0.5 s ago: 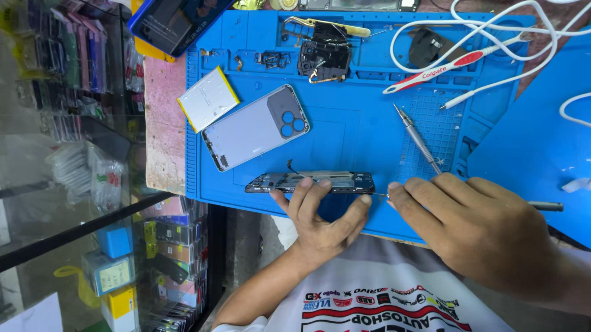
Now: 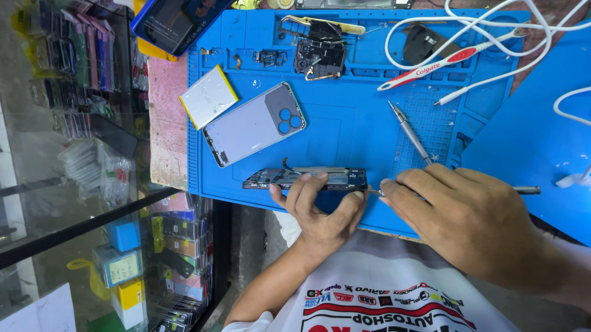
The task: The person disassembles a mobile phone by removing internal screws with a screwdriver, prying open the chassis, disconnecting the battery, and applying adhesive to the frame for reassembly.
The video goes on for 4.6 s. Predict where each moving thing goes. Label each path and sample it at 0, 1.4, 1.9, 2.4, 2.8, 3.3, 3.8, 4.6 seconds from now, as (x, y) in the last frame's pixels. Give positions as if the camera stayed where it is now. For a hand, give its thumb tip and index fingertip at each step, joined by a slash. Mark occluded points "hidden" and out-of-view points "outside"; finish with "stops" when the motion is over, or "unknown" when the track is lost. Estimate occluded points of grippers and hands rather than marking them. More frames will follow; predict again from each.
long metal craft knife: (522, 190) hidden hidden (486, 183) (484, 179) (497, 187) (456, 113) (456, 113)
left hand: (365, 192)/(359, 202) (362, 189)/(354, 203) (359, 190)/(350, 205) (359, 192)/(350, 197) (359, 189)/(353, 189) (361, 188)/(354, 191) (356, 188)/(355, 188) (348, 192)/(347, 189)
right hand: (400, 215)/(395, 190) (383, 206)/(385, 195) (384, 210)/(393, 203) (391, 208)/(392, 192) (388, 200)/(391, 188) (394, 204)/(399, 193) (390, 201)/(375, 181) (372, 201)/(360, 183)

